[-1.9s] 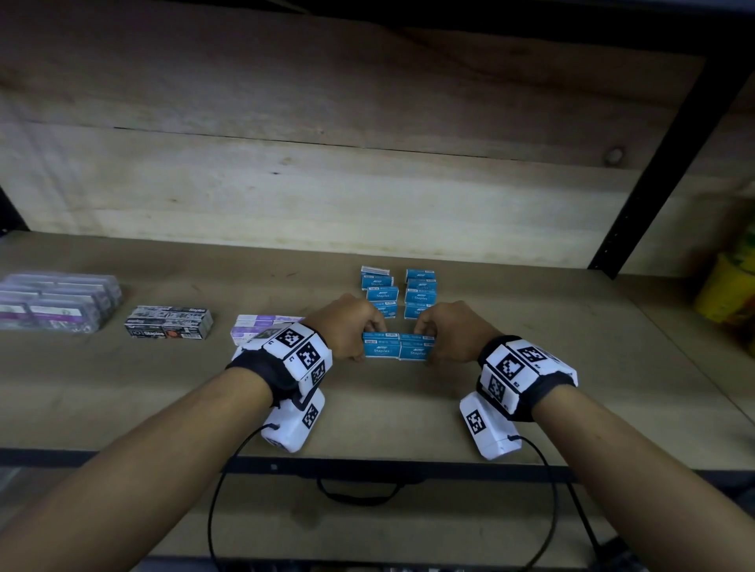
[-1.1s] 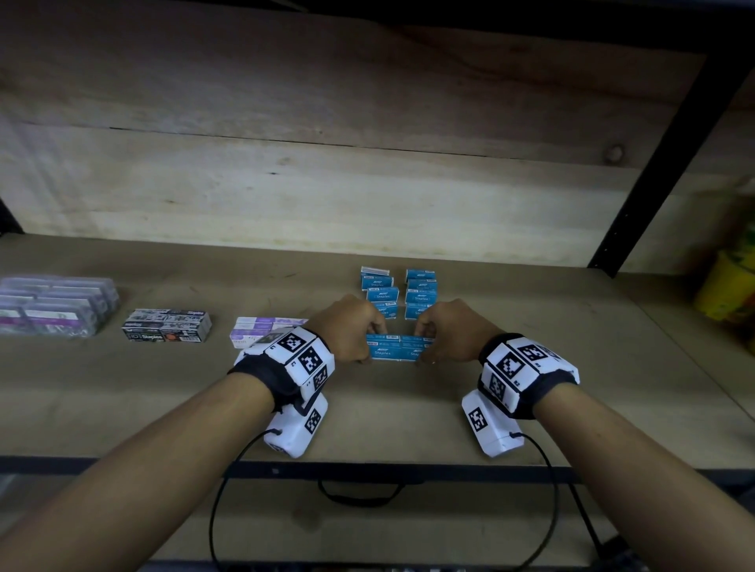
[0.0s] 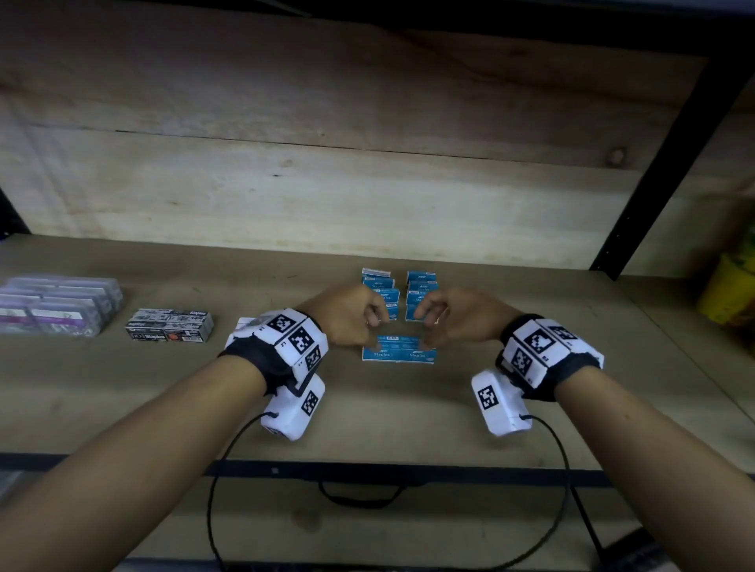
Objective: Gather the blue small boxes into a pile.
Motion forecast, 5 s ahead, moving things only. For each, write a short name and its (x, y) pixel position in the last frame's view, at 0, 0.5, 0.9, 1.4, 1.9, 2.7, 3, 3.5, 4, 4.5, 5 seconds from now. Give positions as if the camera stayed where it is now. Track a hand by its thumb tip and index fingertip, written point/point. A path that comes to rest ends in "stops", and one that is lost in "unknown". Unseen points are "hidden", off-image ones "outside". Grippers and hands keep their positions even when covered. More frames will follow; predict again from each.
small blue box: (389, 311) (382, 312) (383, 312) (383, 322) (382, 332) stops
small blue box: (412, 313) (419, 313) (418, 313) (415, 325) (414, 332) stops
left hand: (382, 347)/(387, 323) (378, 309)/(383, 298) (368, 306)/(380, 301) (371, 317)/(384, 312) (370, 326)/(382, 322) (381, 358)/(391, 332) (381, 360)/(392, 337) (387, 298)/(388, 283) (385, 293)/(381, 269) (379, 297)/(379, 288) (376, 307)/(387, 292)
right hand: (419, 345)/(416, 321) (427, 314)/(426, 299) (427, 314)/(422, 306) (424, 324)/(413, 318) (425, 329)/(412, 326) (416, 363)/(406, 338) (415, 363)/(406, 340) (419, 311)/(418, 297) (424, 301)/(423, 276) (427, 302)/(422, 289) (426, 309)/(421, 294)

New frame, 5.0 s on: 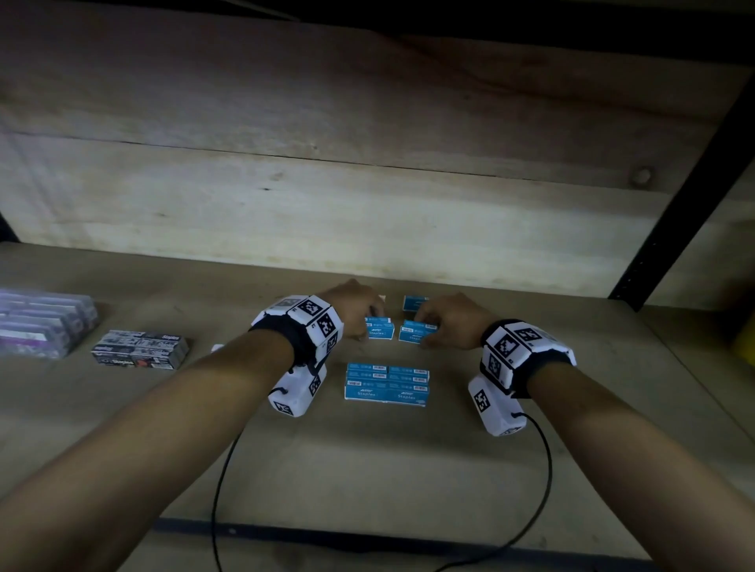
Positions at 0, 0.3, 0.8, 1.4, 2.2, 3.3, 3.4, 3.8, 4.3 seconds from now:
small blue box: (379, 328) (379, 340) (375, 351) (371, 356) stops
small blue box: (415, 333) (412, 343) (410, 354) (408, 357) stops
left hand: (366, 337)/(380, 319) (369, 347)/(382, 330) (371, 350)/(381, 342) (368, 354)/(380, 350) (360, 399)/(379, 356) (347, 404)/(369, 359) (352, 398)/(372, 350) (369, 320)/(379, 296) (372, 307)/(375, 279)
right hand: (420, 341)/(417, 323) (420, 349)/(412, 334) (417, 353)/(408, 350) (415, 354)/(404, 353) (409, 399)/(402, 365) (407, 401)/(402, 360) (402, 397)/(400, 351) (418, 323)/(419, 306) (428, 314)/(427, 288)

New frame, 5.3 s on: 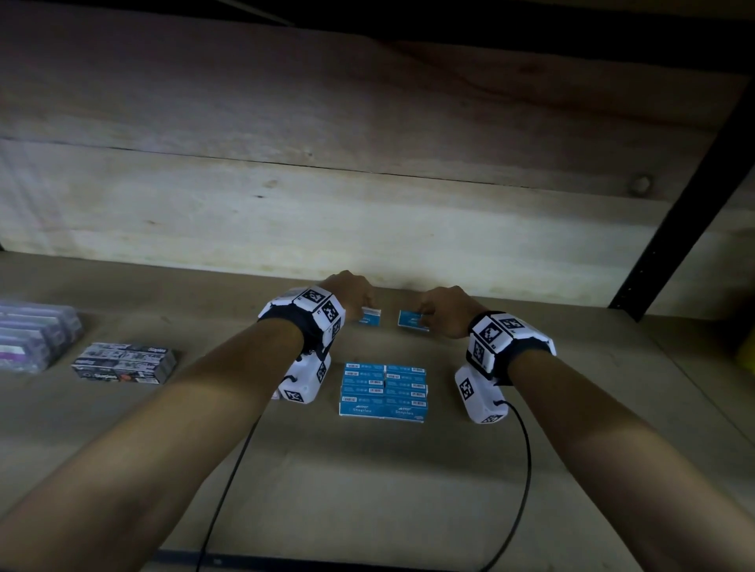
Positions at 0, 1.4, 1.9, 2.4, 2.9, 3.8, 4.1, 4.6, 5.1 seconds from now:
small blue box with white edge: (369, 316) (369, 359) (369, 361) (370, 361) (364, 363) stops
small blue box: (412, 321) (402, 361) stops
left hand: (359, 313)/(372, 306) (360, 348)/(375, 355) (368, 354)/(375, 357) (367, 359)/(375, 352) (344, 385)/(350, 360) (345, 418)/(357, 372) (356, 423)/(354, 360) (354, 422)/(361, 366) (345, 429)/(363, 364)
right hand: (421, 318)/(417, 313) (413, 353)/(402, 362) (413, 356)/(404, 368) (406, 356)/(403, 366) (413, 389)/(422, 348) (401, 432)/(406, 374) (406, 423)/(416, 352) (406, 425)/(406, 369) (412, 431)/(405, 366)

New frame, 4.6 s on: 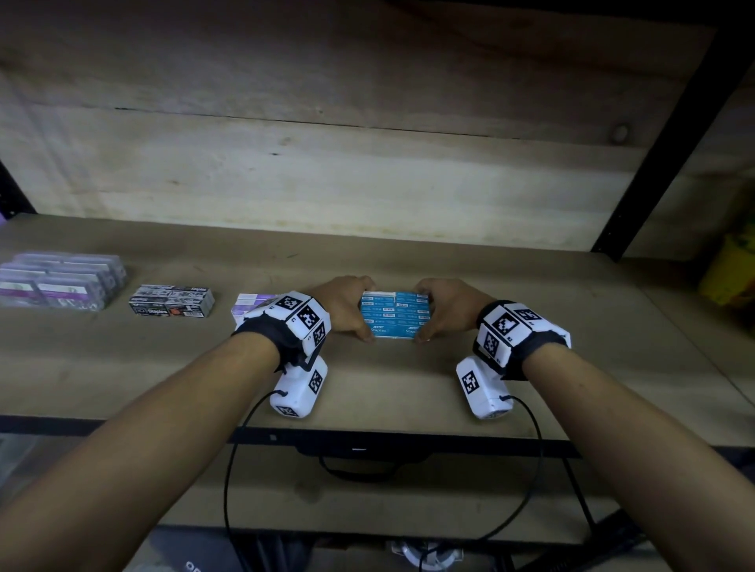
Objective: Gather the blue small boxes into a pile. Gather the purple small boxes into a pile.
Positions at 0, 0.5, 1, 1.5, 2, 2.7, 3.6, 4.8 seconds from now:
bunch of small purple and white boxes: (252, 303) (252, 303) (252, 303) (252, 303) (252, 303) (215, 305) (212, 304) (199, 304)
left hand: (373, 341)/(375, 299) (366, 345)/(377, 297) (360, 341)/(374, 302) (361, 341)/(377, 299) (320, 307)/(334, 268) (238, 327)/(262, 295) stops
right hand: (416, 342)/(414, 301) (421, 345)/(412, 298) (426, 342)/(419, 305) (419, 344)/(415, 305) (362, 326)/(368, 287) (291, 327)/(298, 306) (293, 327)/(296, 304) (287, 327)/(292, 301)

